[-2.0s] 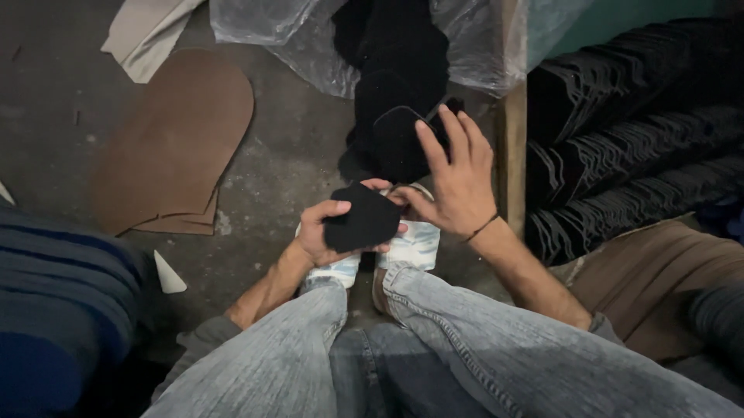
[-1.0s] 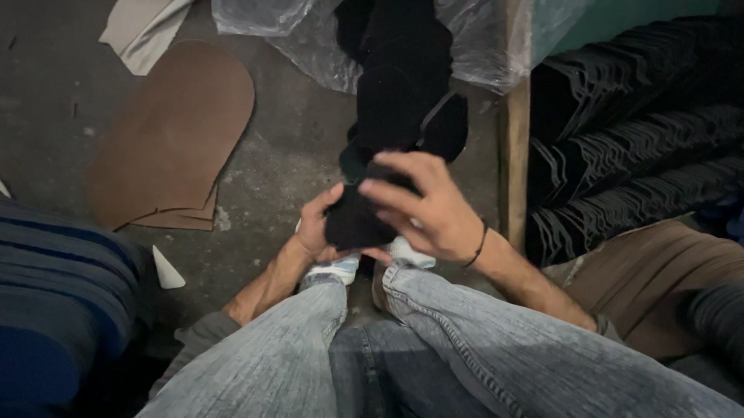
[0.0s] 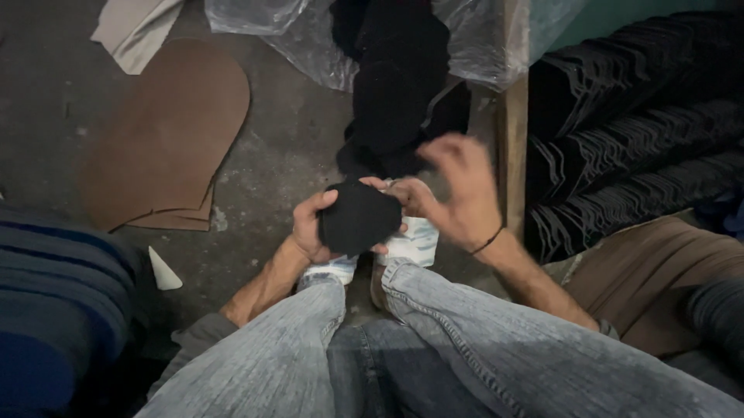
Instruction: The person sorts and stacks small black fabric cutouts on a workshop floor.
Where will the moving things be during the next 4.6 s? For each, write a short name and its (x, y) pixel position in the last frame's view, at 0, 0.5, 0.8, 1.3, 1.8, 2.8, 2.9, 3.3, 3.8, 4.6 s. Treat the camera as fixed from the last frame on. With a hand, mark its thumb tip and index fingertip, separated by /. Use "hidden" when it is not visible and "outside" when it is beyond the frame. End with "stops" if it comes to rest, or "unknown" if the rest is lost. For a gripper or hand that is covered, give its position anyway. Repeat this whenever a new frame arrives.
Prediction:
black fabric cutout: hidden hidden (380, 195) (375, 212) hidden hidden hidden hidden hidden hidden
black fabric cutout: hidden hidden hidden (418, 141) (389, 207) (370, 212) (369, 212) (361, 220) hidden hidden
black fabric cutout: hidden hidden hidden hidden (405, 135) (405, 135) (405, 135) (405, 135) (435, 141) (357, 221)
left hand: (330, 190)/(387, 182) (326, 186)/(381, 182) (331, 195)/(373, 170) (330, 218)/(382, 169) (356, 223)/(382, 171) (318, 172)/(374, 186) (311, 174)/(373, 186) (337, 206)/(370, 196) (329, 199)/(386, 195) (339, 214)/(383, 199)
right hand: (412, 184)/(424, 150) (476, 156)/(473, 137) (398, 237)/(385, 224) (458, 144)/(461, 127) (403, 213)/(403, 173) (364, 252)/(370, 178) (360, 255)/(369, 178) (361, 262)/(362, 186) (470, 167)/(450, 138) (328, 138)/(348, 75)

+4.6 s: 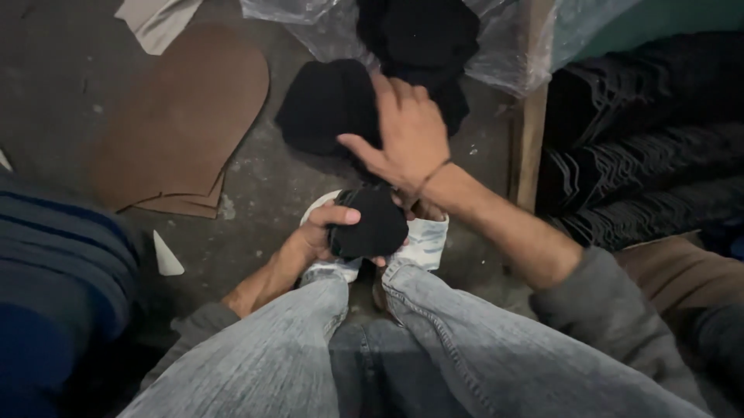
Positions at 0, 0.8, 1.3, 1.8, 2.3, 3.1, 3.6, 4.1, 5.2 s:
black fabric cutout: hidden (352, 109) (352, 109) (352, 109) (352, 109) (411, 101) (376, 212) (366, 213) hidden
black fabric cutout: hidden hidden hidden hidden hidden hidden (384, 137) (399, 137) (370, 217)
left hand: (352, 214)/(396, 201) (357, 202)/(397, 192) (353, 201)/(393, 192) (353, 201)/(393, 190) (352, 199)/(395, 189) (351, 195)/(395, 191) (348, 187)/(388, 190) (337, 198)/(388, 186) (340, 214)/(378, 206)
right hand: (346, 137)/(372, 75) (468, 237)/(503, 235) (474, 345)/(476, 354) (490, 340)/(478, 332) (401, 140)/(352, 108) (438, 123)/(428, 96) (400, 193)/(396, 175) (428, 163)/(435, 138) (372, 270)/(378, 178)

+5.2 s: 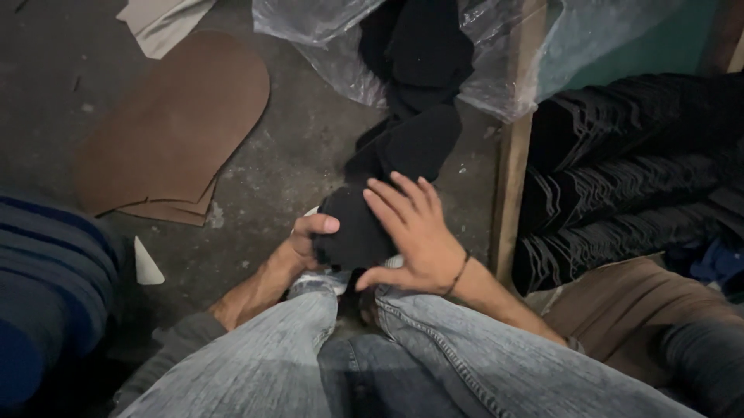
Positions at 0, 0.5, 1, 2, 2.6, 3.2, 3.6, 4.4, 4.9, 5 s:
black fabric cutout: (421, 142) (421, 142) (421, 142) (456, 167) (370, 232) (371, 230) (371, 241) hidden hidden hidden
black fabric cutout: hidden hidden hidden hidden hidden (357, 159) (357, 159) (376, 227) (375, 235) (376, 234)
left hand: (332, 223)/(369, 217) (339, 216)/(386, 205) (342, 215)/(385, 203) (341, 217)/(384, 199) (330, 210)/(379, 208) (330, 209)/(381, 197) (331, 221)/(380, 212) (328, 212)/(376, 210) (339, 240)/(380, 222) (338, 239)/(377, 223)

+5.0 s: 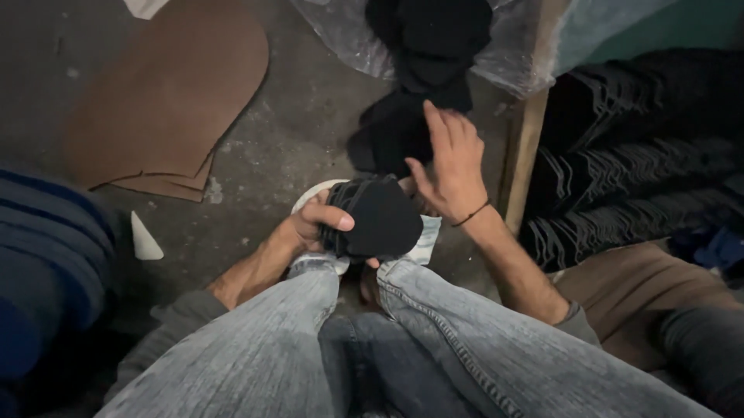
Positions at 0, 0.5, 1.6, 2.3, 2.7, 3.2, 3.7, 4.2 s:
black fabric cutout: (405, 132) (459, 195) (392, 207) (394, 203) (384, 207) (382, 206) (397, 203) (392, 214)
left hand: (343, 222)/(383, 206) (342, 216)/(382, 198) (346, 219)/(378, 201) (342, 217)/(386, 193) (343, 219)/(384, 194) (335, 208)/(388, 199) stops
right hand: (415, 161)/(431, 107) (463, 202)/(477, 199) (411, 214)/(416, 163) (448, 215)/(417, 198) (394, 229)/(385, 169) (414, 213)/(405, 174) (453, 224)/(447, 212) (435, 232)/(428, 224)

